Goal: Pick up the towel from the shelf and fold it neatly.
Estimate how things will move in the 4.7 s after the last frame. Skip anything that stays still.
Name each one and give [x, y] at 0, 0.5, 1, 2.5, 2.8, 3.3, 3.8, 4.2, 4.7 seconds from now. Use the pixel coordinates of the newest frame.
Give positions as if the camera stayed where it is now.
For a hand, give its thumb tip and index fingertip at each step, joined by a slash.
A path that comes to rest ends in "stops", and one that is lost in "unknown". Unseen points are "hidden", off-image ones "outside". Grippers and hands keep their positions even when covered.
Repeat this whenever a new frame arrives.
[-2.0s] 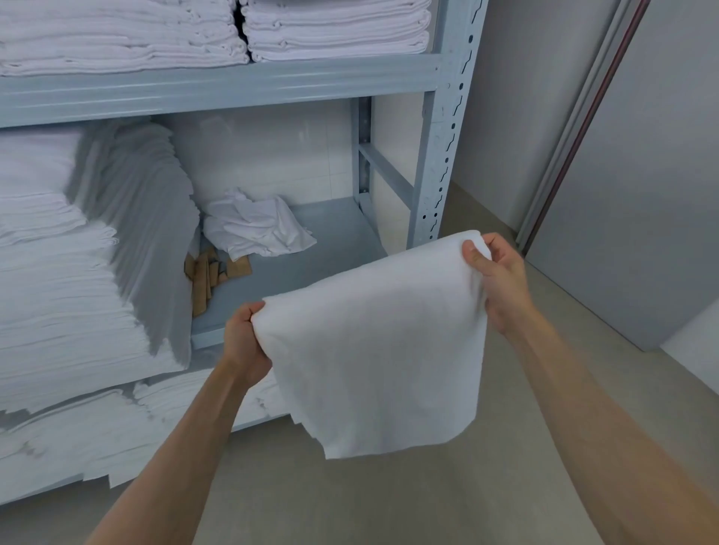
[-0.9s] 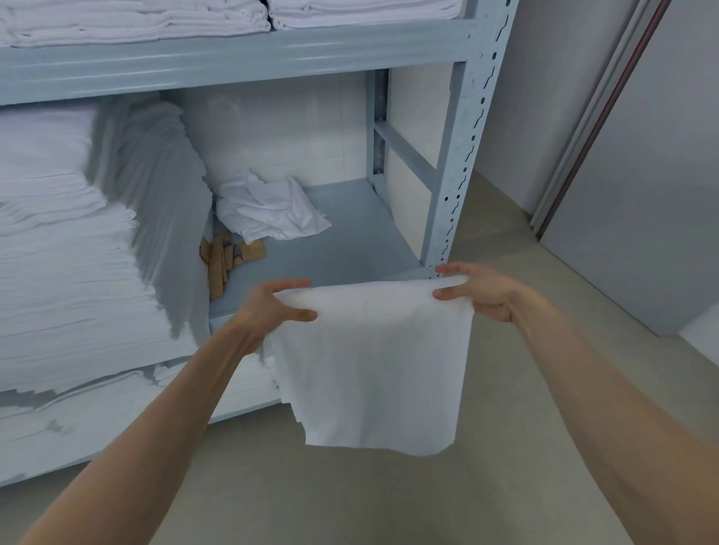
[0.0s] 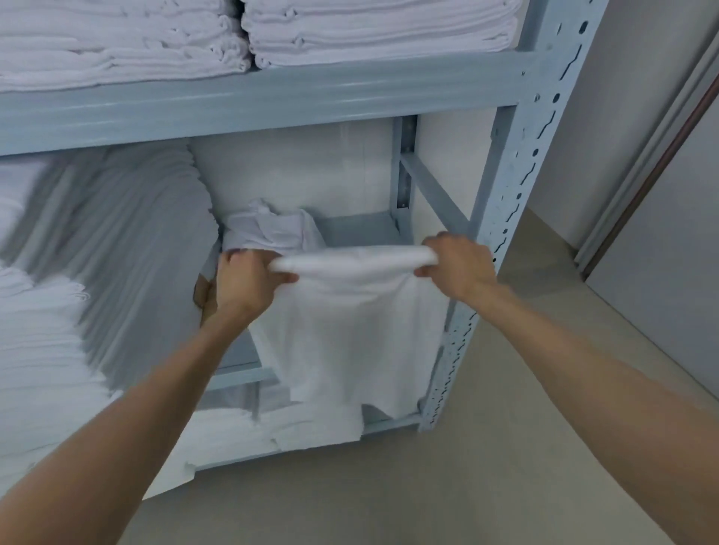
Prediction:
white towel: [351, 326] [363, 257] [370, 305] [347, 200] [354, 231] [363, 295] [363, 295] [367, 299] [367, 305]
left hand: [295, 265]/[279, 265] [315, 314]/[326, 296] [337, 369]/[334, 342] [288, 177]/[298, 164] [308, 262]/[316, 250] [327, 300]/[336, 301] [357, 305]/[353, 296] [357, 296]/[352, 287] [352, 304]/[346, 292]
right hand: [417, 260]/[425, 253] [439, 304]/[420, 276] [420, 354]/[425, 317] [399, 173]/[412, 157] [424, 273]/[415, 258] [405, 296]/[413, 288] [408, 293]/[420, 284] [421, 282]/[424, 292] [411, 287]/[426, 277]

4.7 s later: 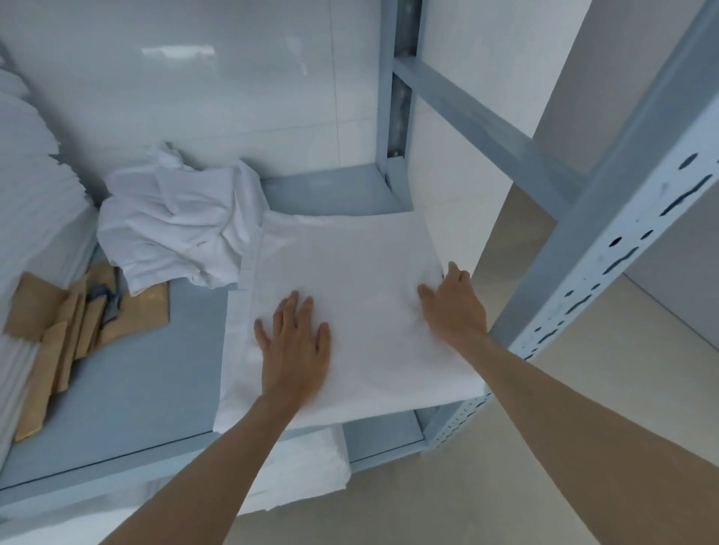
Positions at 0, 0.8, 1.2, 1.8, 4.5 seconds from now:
white towel: [348, 315] [326, 328] stops
white towel: [180, 221] [180, 221] [180, 221] [180, 221] [267, 183]
left hand: [322, 322]/[309, 297] [322, 287]/[308, 262] [301, 303]/[289, 277] [254, 308]/[246, 289] [196, 253]/[197, 239]
right hand: [425, 284]/[448, 265] [365, 271]/[379, 246] [381, 274]/[387, 250] [317, 270]/[325, 236] [324, 57]/[299, 62]

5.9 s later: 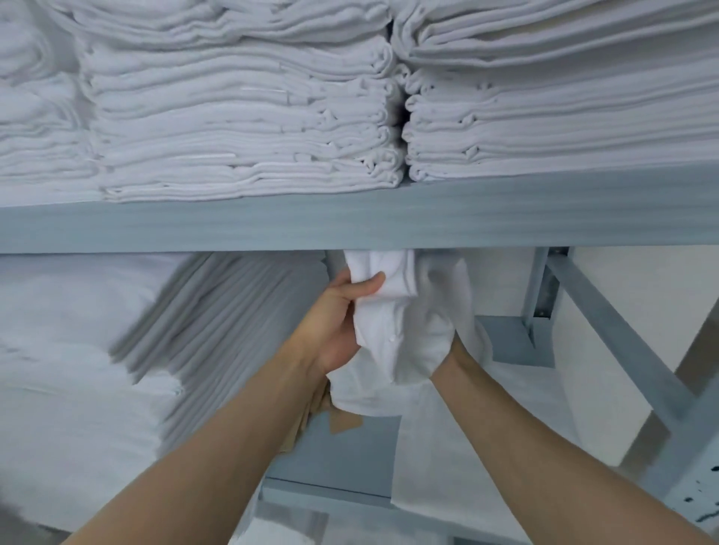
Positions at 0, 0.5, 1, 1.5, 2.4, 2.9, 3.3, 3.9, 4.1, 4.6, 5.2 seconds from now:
white towel: hidden [380, 373] [260, 475] outside hidden hidden hidden hidden outside outside outside

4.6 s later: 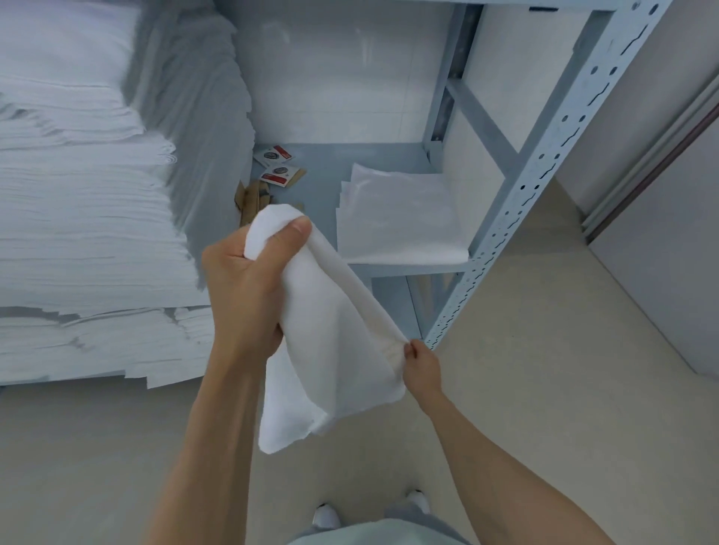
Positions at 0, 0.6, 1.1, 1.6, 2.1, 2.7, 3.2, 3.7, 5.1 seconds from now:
white towel: [326, 331] [361, 338] [367, 361] [360, 385] [350, 378] [350, 380] [338, 406] [298, 425] [253, 410]
left hand: [305, 223]/[290, 259] [266, 281]/[259, 308] [348, 320]/[344, 339] [355, 332]/[338, 358] [358, 333]/[337, 360] [353, 376]/[341, 356] [308, 370]/[320, 366] [246, 377]/[247, 376] [214, 349]/[192, 332]
right hand: [410, 348]/[405, 361] [467, 285]/[461, 294] [393, 305]/[398, 323] [395, 322]/[398, 335] [385, 334]/[374, 343] [376, 333]/[368, 336] [386, 351]/[408, 347] [406, 368]/[399, 376] [232, 344]/[239, 351]

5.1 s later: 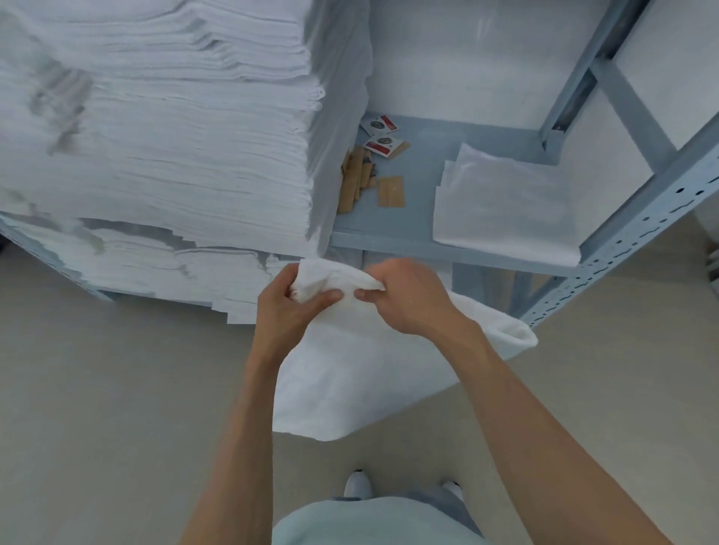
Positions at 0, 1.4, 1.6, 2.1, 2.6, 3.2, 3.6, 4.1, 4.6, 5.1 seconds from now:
white towel: [365, 354] [409, 337] [385, 357] [392, 341] [429, 363] [436, 380] [438, 393] [452, 364] [527, 228] [562, 114]
left hand: [339, 289]/[323, 269] [425, 244]/[415, 260] [399, 263]/[384, 279] [355, 288]/[355, 292] [371, 299]/[370, 308] [400, 348]/[403, 325] [399, 357]/[397, 339] [418, 313]/[401, 308] [491, 152]/[467, 146] [477, 161]/[501, 139]
right hand: [355, 288]/[360, 297] [480, 346]/[473, 365] [460, 368]/[441, 390] [482, 328]/[472, 332] [523, 305]/[532, 338] [503, 408]/[506, 360] [506, 400]/[514, 385] [528, 363]/[548, 346] [646, 177]/[664, 158] [627, 197]/[634, 167]

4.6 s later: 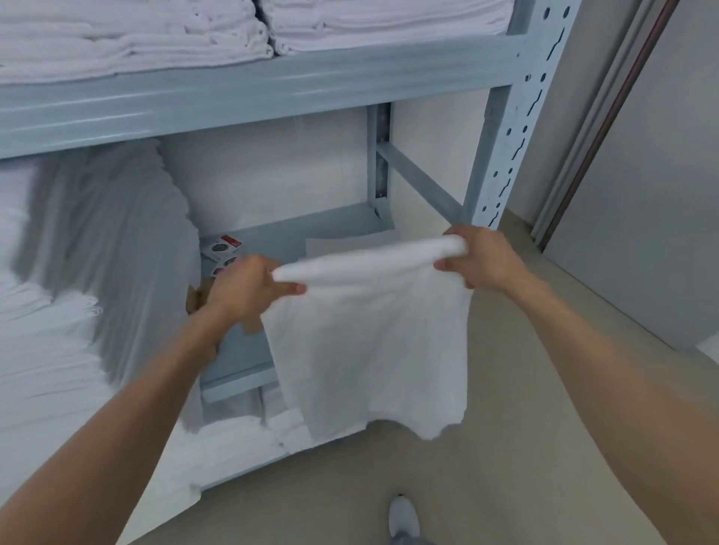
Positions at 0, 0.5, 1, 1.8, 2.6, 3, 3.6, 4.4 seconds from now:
white towel: [373, 337] [364, 209] [368, 281] stops
left hand: [305, 289]/[279, 294] [313, 273]/[324, 247] [333, 327]/[340, 316] [359, 308]/[351, 295] [303, 297]/[313, 300] [347, 275]/[358, 276] [334, 275]/[344, 278] [356, 325]/[354, 336]
right hand: [437, 264]/[441, 245] [443, 258]/[435, 235] [434, 312]/[430, 298] [398, 294]/[400, 279] [385, 290]/[386, 286] [417, 266]/[409, 263] [429, 259]/[418, 262] [429, 304]/[425, 312]

